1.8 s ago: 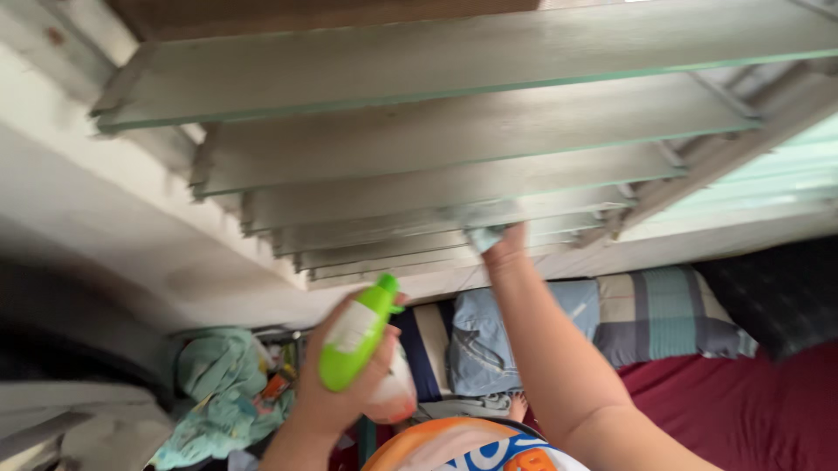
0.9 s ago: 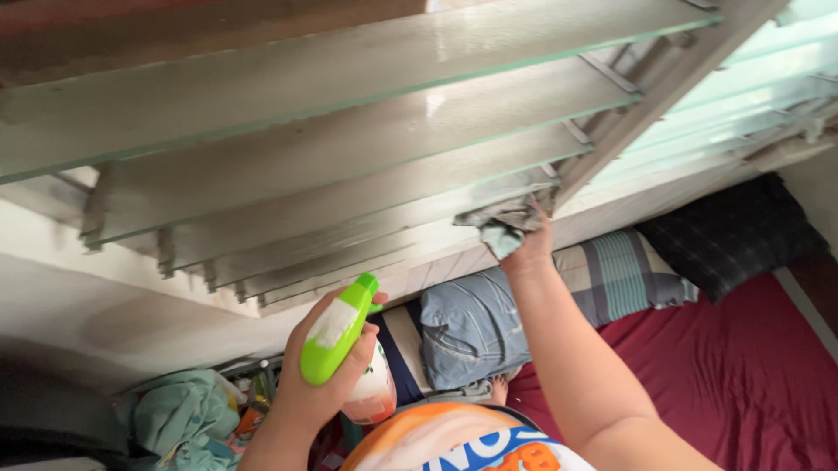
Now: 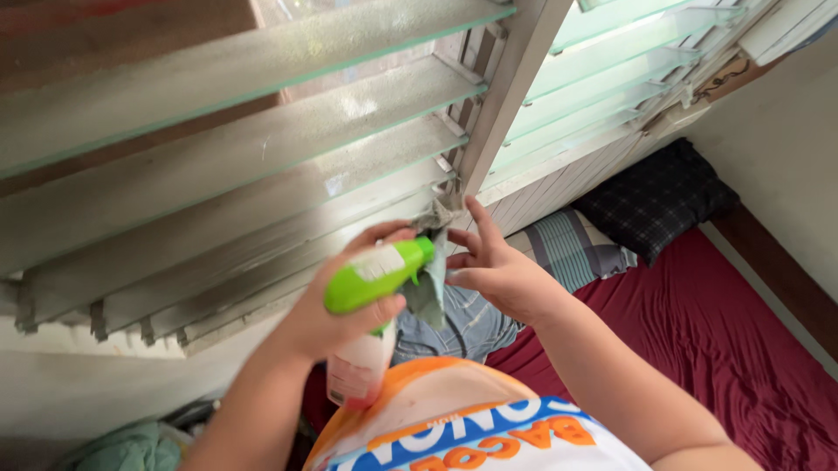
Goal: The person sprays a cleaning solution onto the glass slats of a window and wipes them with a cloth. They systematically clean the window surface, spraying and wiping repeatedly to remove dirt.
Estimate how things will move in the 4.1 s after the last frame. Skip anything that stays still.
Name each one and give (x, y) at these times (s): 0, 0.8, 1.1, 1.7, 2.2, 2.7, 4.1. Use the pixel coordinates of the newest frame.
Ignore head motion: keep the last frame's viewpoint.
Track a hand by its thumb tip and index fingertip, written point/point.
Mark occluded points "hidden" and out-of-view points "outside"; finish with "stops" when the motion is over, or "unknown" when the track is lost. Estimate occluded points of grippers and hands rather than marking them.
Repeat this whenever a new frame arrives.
spray bottle with green trigger: (369, 321) (267, 325) (301, 305) (349, 333) (286, 365) (273, 336) (346, 299)
gray-green cleaning cloth: (432, 262) (418, 224) (454, 178) (469, 141) (476, 182) (474, 203) (466, 261)
left hand: (403, 307)/(417, 247) (268, 263)/(292, 214) (312, 256)/(324, 181) (339, 299)/(403, 241) (280, 324)/(330, 217) (279, 283)/(309, 223) (380, 274)/(424, 187)
right hand: (457, 283)/(456, 210) (512, 253)/(492, 205) (494, 135)/(484, 123) outside (555, 113)/(543, 97) (587, 128)/(575, 114) (453, 188)/(428, 180)

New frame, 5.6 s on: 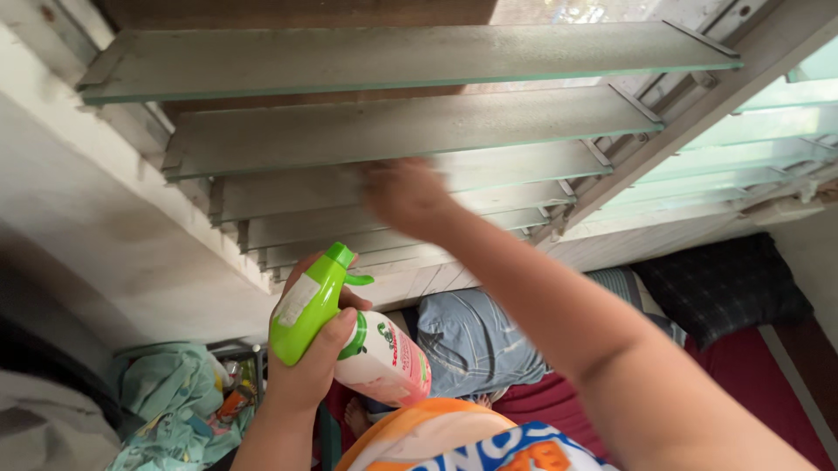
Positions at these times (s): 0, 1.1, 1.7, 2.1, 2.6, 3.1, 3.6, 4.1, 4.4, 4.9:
spray bottle with green trigger: (356, 340) (320, 347) (317, 367) (318, 365) (367, 349) (392, 343) (346, 358) (301, 387) (337, 369) (375, 293)
gray-green cleaning cloth: (386, 177) (496, 171) (301, 181) (288, 202) (416, 176) (567, 183) (444, 182) (275, 207) (405, 201) (679, 215)
left hand: (346, 315)/(339, 260) (326, 324)/(308, 275) (319, 346)/(310, 298) (325, 348)/(313, 297) (372, 336)/(370, 289) (399, 335)/(398, 288) (355, 352)/(347, 299) (310, 375)/(304, 322) (341, 359)/(338, 306) (386, 274)/(382, 232)
right hand: (377, 191)/(374, 176) (460, 179)/(461, 178) (237, 214)/(226, 190) (302, 212)/(281, 195) (421, 218)/(381, 204) (600, 179)/(577, 154) (461, 155)/(443, 135) (289, 185)/(265, 167) (431, 191)/(409, 177) (711, 220)/(691, 184)

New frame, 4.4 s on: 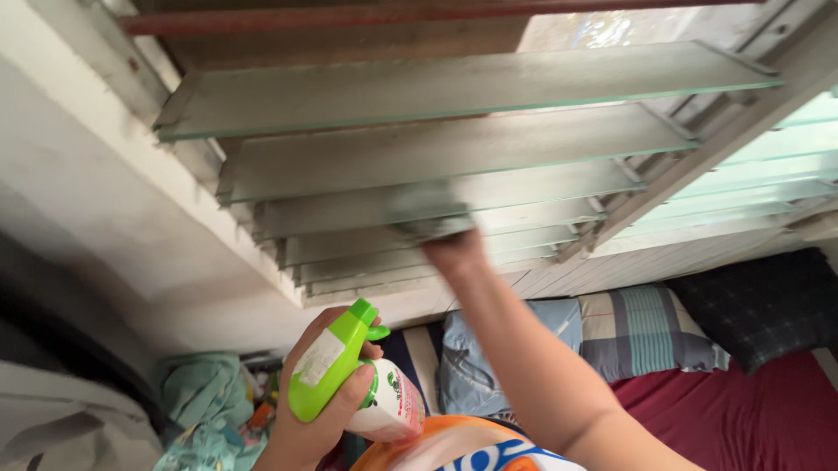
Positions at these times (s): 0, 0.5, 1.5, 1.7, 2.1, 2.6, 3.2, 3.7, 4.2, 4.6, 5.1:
spray bottle with green trigger: (363, 382) (401, 306) (391, 272) (392, 283) (396, 288) (397, 306) (253, 343) (244, 342) (233, 344) (203, 340) (241, 325)
gray-green cleaning cloth: (428, 212) (716, 231) (539, 146) (633, 163) (548, 173) (572, 181) (492, 188) (279, 224) (293, 237) (342, 198) (700, 165)
left hand: (368, 372)/(365, 318) (412, 288)/(409, 245) (410, 260)/(405, 198) (417, 268)/(413, 221) (422, 270)/(415, 226) (424, 277)/(412, 221) (259, 310)/(219, 239) (247, 314)/(197, 235) (226, 320)/(201, 229) (197, 326)/(161, 213) (244, 294)/(205, 203)
right hand: (454, 202)/(433, 187) (752, 238)/(729, 199) (529, 154)/(503, 126) (616, 123)/(618, 119) (521, 138)/(515, 130) (536, 131)/(535, 128) (454, 175)/(437, 166) (239, 176)/(244, 166) (247, 184)/(229, 166) (348, 249)/(313, 227) (680, 147)/(664, 129)

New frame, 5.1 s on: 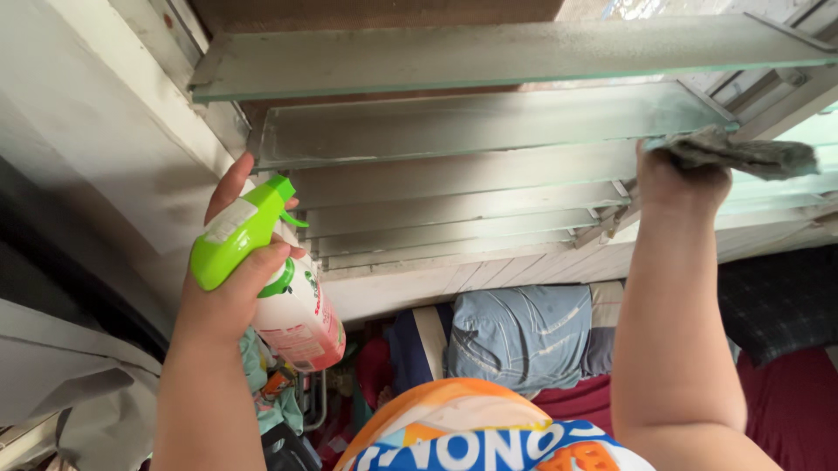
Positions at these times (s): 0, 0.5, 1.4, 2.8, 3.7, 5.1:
spray bottle with green trigger: (278, 277) (282, 259) (276, 286) (414, 255) (407, 251) (288, 311)
gray-green cleaning cloth: (733, 154) (418, 122) (682, 186) (746, 122) (736, 108) (262, 116)
left hand: (282, 248)/(248, 159) (300, 231)/(261, 134) (293, 256)/(244, 158) (448, 249)/(454, 212) (440, 247)/(445, 202) (320, 295)/(324, 228)
right hand: (714, 135)/(699, 116) (417, 107)/(399, 101) (698, 118)/(686, 101) (742, 77)/(731, 44) (712, 79)/(680, 57) (241, 95)/(211, 55)

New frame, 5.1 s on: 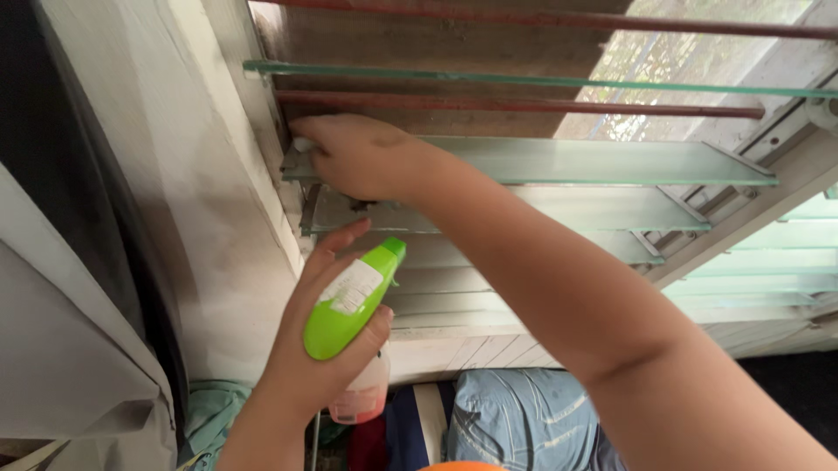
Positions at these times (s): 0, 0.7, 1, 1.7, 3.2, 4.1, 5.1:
spray bottle with green trigger: (355, 330) (333, 337) (328, 337) (326, 355) (339, 314) (322, 325) (318, 331)
gray-green cleaning cloth: (334, 173) (361, 161) (333, 189) (340, 183) (719, 189) (407, 207) (401, 174)
left hand: (383, 317)/(389, 261) (357, 316)/(357, 258) (350, 313)/(352, 259) (348, 330)/(354, 272) (357, 286)/(328, 187) (350, 283)/(331, 192) (329, 304)/(299, 192)
right hand: (323, 156)/(301, 126) (347, 139)/(332, 114) (314, 158)/(294, 126) (325, 151)/(320, 123) (754, 168)/(737, 144) (424, 195)/(400, 192) (415, 223)/(389, 172)

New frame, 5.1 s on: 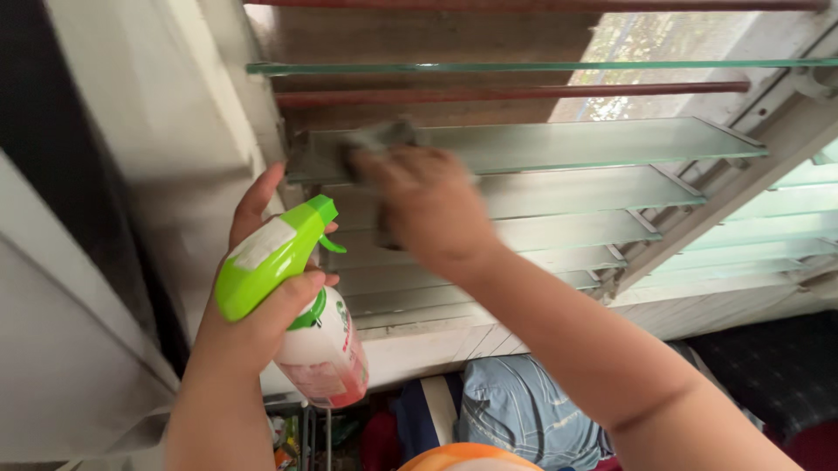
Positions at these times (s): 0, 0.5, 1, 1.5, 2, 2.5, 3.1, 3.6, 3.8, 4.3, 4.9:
spray bottle with green trigger: (304, 307) (259, 322) (274, 324) (285, 320) (369, 290) (414, 239) (458, 211) (458, 217) (449, 222) (417, 243) (342, 261)
gray-green cleaning cloth: (380, 157) (471, 141) (331, 148) (308, 184) (716, 205) outside (783, 83) (783, 99) (647, 88) (770, 108) (651, 89)
left hand: (312, 279)/(280, 175) (267, 294)/(227, 180) (274, 294)/(251, 191) (283, 300)/(275, 209) (380, 269)/(373, 162) (432, 216)/(431, 89) (495, 178)/(485, 64) (495, 177)/(478, 63) (483, 182)/(469, 65) (442, 194)/(440, 84) (353, 232)/(339, 154)
right hand: (396, 205)/(368, 155) (458, 195)/(443, 133) (312, 140)/(315, 120) (331, 225)/(284, 182) (689, 240)/(690, 199) outside (793, 82)/(788, 38) (723, 63)/(732, 80) (623, 64)/(633, 82) (700, 77)/(675, 73) (619, 57)/(576, 50)

